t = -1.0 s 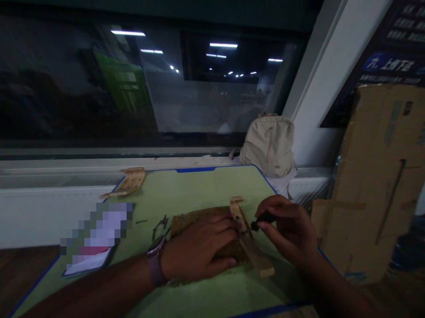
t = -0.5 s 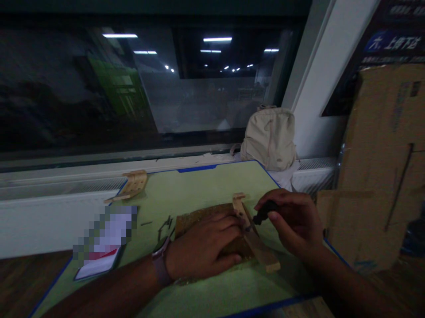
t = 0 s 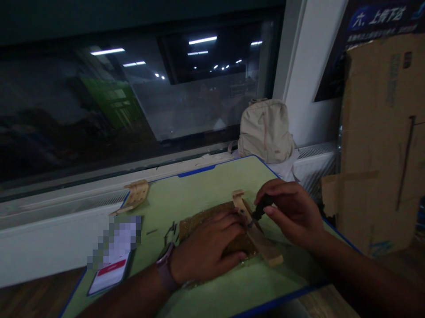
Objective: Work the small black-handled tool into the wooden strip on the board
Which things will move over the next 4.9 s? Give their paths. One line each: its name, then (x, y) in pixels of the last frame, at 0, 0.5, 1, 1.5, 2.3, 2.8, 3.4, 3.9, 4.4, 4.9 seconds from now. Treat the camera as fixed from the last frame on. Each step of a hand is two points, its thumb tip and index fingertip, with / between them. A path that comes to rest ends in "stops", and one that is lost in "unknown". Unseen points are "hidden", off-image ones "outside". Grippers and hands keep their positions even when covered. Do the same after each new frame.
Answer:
right hand: (265, 206)/(265, 197) (264, 207)/(264, 198) (260, 206)/(257, 197) (264, 203)/(256, 194) (264, 207)/(262, 196) (265, 200)/(268, 196) (266, 203)/(260, 193) (263, 202)/(263, 194) (264, 205)/(266, 196) (261, 212)/(264, 203)

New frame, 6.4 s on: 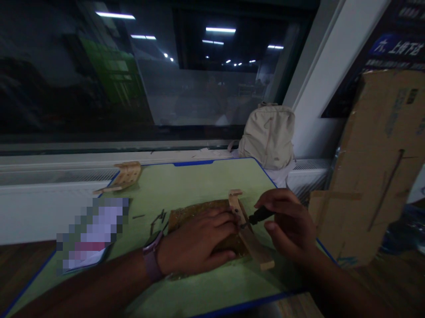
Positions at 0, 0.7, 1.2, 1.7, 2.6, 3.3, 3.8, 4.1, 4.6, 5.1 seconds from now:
right hand: (265, 219)/(264, 207) (260, 220)/(255, 207) (266, 220)/(260, 206) (263, 226)/(266, 209) (259, 214)/(267, 205) (262, 218)/(258, 205) (264, 215)/(261, 205) (264, 212)/(265, 201) (262, 213)/(262, 204) (263, 216)/(264, 206)

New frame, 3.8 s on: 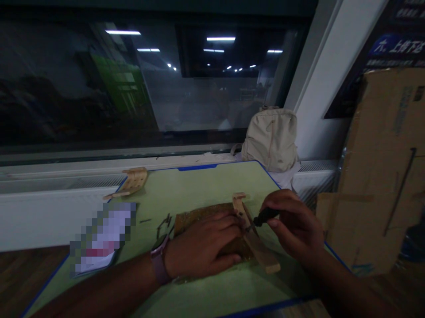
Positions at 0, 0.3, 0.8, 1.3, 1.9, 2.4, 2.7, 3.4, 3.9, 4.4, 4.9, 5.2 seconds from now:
right hand: (268, 217)/(264, 207) (267, 214)/(268, 203) (266, 216)/(265, 207) (267, 219)/(267, 208) (272, 216)/(265, 207) (275, 224)/(265, 210) (268, 214)/(278, 206) (271, 214)/(275, 208) (269, 216)/(272, 210) (270, 221)/(273, 206) (270, 221)/(272, 211) (271, 213)/(264, 204)

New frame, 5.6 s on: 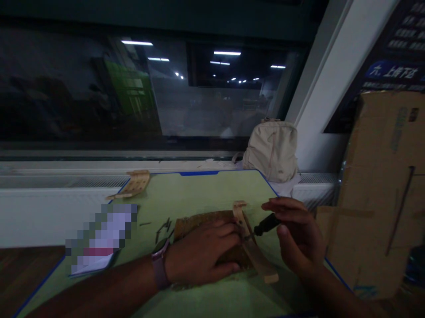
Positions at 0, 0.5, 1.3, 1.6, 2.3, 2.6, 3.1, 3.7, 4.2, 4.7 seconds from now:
right hand: (279, 224)/(275, 220) (275, 231)/(267, 217) (275, 224)/(266, 212) (266, 223)/(276, 219) (271, 232)/(267, 218) (266, 219)/(269, 209) (269, 226)/(276, 218) (267, 227)/(275, 220) (264, 228)/(267, 220) (265, 229)/(271, 219)

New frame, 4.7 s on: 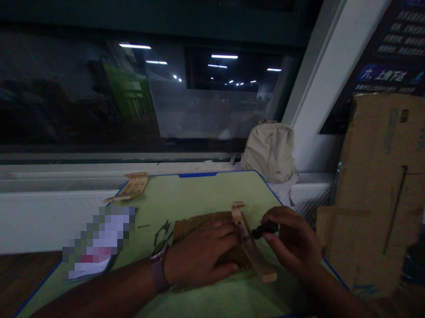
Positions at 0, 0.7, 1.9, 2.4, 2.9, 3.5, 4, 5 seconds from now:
small black-handled screwdriver: (262, 230) (260, 227) (261, 228) (263, 228) (262, 223) (263, 221) (262, 223) (260, 224)
right hand: (263, 229)/(269, 219) (265, 226)/(270, 215) (263, 226)/(267, 220) (266, 226)/(266, 218) (266, 219)/(268, 213) (259, 217)/(269, 212) (272, 221)/(274, 216) (271, 221)/(266, 213)

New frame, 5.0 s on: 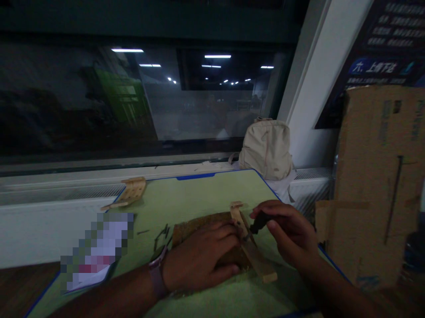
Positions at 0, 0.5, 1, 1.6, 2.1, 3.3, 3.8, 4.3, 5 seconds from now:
right hand: (268, 220)/(263, 212) (267, 221)/(259, 213) (271, 223)/(262, 216) (267, 221)/(263, 213) (273, 226)/(260, 214) (266, 222)/(261, 213) (271, 219)/(262, 213) (264, 217)/(263, 213) (271, 229)/(259, 213)

